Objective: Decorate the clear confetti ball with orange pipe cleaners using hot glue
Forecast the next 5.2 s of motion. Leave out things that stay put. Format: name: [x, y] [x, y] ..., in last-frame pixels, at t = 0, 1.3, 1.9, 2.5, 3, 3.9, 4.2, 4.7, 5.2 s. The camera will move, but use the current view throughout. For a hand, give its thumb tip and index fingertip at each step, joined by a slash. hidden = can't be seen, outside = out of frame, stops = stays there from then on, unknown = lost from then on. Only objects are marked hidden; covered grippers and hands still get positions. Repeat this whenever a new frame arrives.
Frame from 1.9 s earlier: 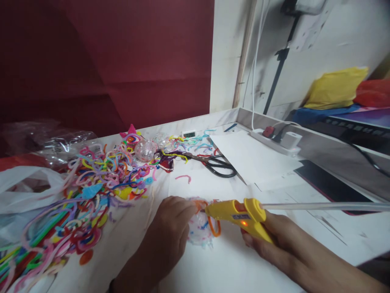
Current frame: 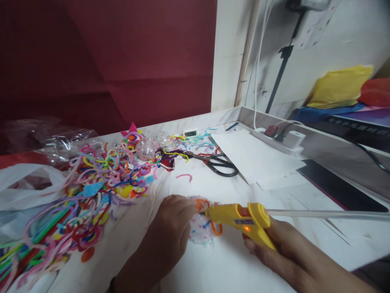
yellow hot glue gun: [245, 218] [248, 201] [247, 202] [247, 201] [248, 202] [250, 200] [253, 197] [254, 198] [249, 211]
orange pipe cleaner: [211, 222] [210, 213] [211, 215] [212, 215] [211, 216] [211, 215] [211, 214] [212, 215] [212, 218]
right hand: [247, 238]/[239, 237] [242, 218]/[244, 231] [245, 226]/[250, 230] [244, 227]/[250, 231] [244, 228]/[250, 231] [244, 222]/[248, 229] [249, 215]/[250, 228] [249, 214]/[248, 226] [243, 232]/[241, 239]

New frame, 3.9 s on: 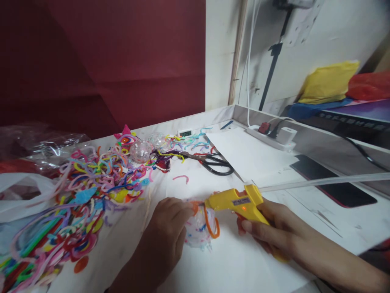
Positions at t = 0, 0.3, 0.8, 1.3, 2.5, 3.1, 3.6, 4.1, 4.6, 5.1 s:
yellow hot glue gun: [242, 201] [246, 198] [246, 198] [241, 212] [235, 200] [258, 179] [248, 167] [249, 173] stops
right hand: [238, 223]/[243, 229] [243, 215]/[245, 228] [243, 214]/[243, 226] [237, 233]/[236, 240] [233, 222]/[238, 225] [252, 190]/[247, 203] [245, 171]/[248, 184] [230, 204]/[228, 204] [215, 221]/[210, 227] [206, 232]/[203, 242]

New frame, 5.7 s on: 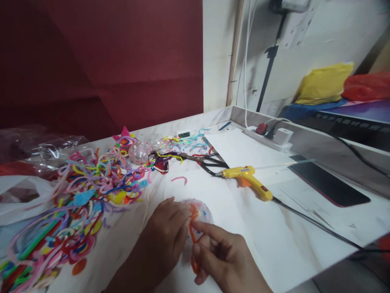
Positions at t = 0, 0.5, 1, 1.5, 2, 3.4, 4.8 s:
clear confetti ball: [197, 221] [198, 220] [197, 222] [197, 230] [198, 229] [196, 229] [195, 229]
orange pipe cleaner: [192, 227] [190, 229] [191, 222] [193, 213] [193, 214] [191, 215] [188, 214]
right hand: [188, 241]/[183, 228] [184, 251]/[177, 237] [193, 271]/[183, 270] [206, 209]/[199, 213] [198, 209]/[191, 208] [199, 208]/[200, 217] [201, 209]/[199, 218]

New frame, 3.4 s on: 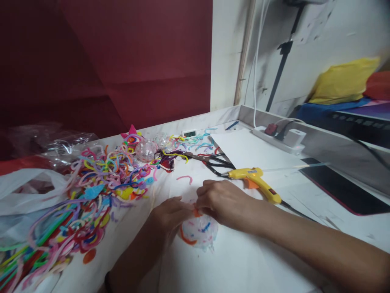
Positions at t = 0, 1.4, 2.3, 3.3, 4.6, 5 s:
clear confetti ball: [200, 227] [200, 227] [202, 229] [207, 232] [209, 229] [207, 228]
orange pipe cleaner: [196, 213] [193, 212] [195, 212] [198, 217] [197, 223] [198, 221]
left hand: [189, 215]/[201, 216] [190, 222]/[203, 219] [188, 218]/[200, 216] [195, 234]/[199, 221] [193, 223]/[200, 213] [194, 218]/[202, 214]
right hand: [204, 207]/[205, 216] [207, 208]/[204, 217] [210, 209]/[207, 220] [210, 213]/[202, 215] [203, 212]/[196, 210] [204, 209]/[198, 210]

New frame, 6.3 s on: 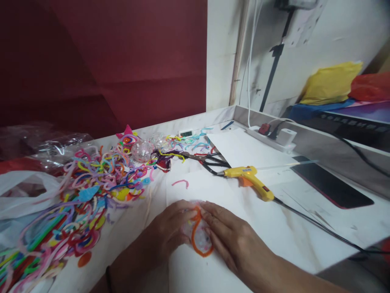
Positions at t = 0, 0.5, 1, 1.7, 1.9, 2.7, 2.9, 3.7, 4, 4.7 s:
clear confetti ball: [198, 228] [201, 222] [199, 223] [201, 222] [202, 223] [204, 224] stops
orange pipe cleaner: [196, 225] [198, 220] [199, 219] [203, 216] [205, 216] [204, 218] [205, 220] [201, 214] stops
left hand: [190, 235]/[200, 213] [191, 231]/[195, 209] [186, 218]/[193, 209] [189, 216]/[196, 208] [191, 217]/[198, 209] [192, 222]/[199, 212] [194, 230]/[201, 213] [203, 237]/[202, 225] [200, 231]/[202, 224] [205, 236]/[203, 223]
right hand: [208, 230]/[193, 213] [209, 217]/[193, 211] [211, 217]/[196, 211] [212, 212]/[197, 204] [213, 213]/[200, 208] [216, 224]/[204, 218] [216, 225]/[203, 216] [219, 221]/[201, 212] [212, 223]/[199, 215] [216, 217]/[201, 215]

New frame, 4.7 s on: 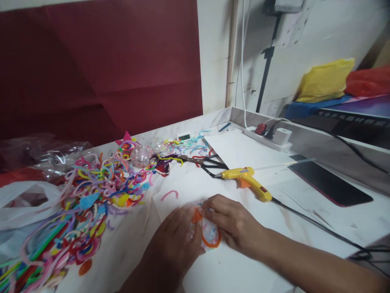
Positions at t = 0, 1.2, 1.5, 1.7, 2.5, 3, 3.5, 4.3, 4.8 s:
orange pipe cleaner: [199, 218] [201, 218] [201, 217] [200, 218] [202, 224] [204, 223] [207, 220] [204, 211] [198, 213]
left hand: [202, 240]/[200, 227] [204, 242]/[204, 226] [200, 241]/[203, 223] [200, 239]/[203, 224] [191, 225]/[204, 216] [197, 219]/[203, 217] [203, 217]/[205, 214] [194, 218]/[198, 212] [194, 219]/[197, 210]
right hand: [212, 221]/[198, 219] [218, 221]/[197, 214] [218, 220]/[198, 214] [218, 223]/[198, 217] [214, 244]/[214, 256] [220, 242]/[216, 250] [225, 238]/[224, 244] [218, 226]/[207, 217] [212, 216]/[210, 224]

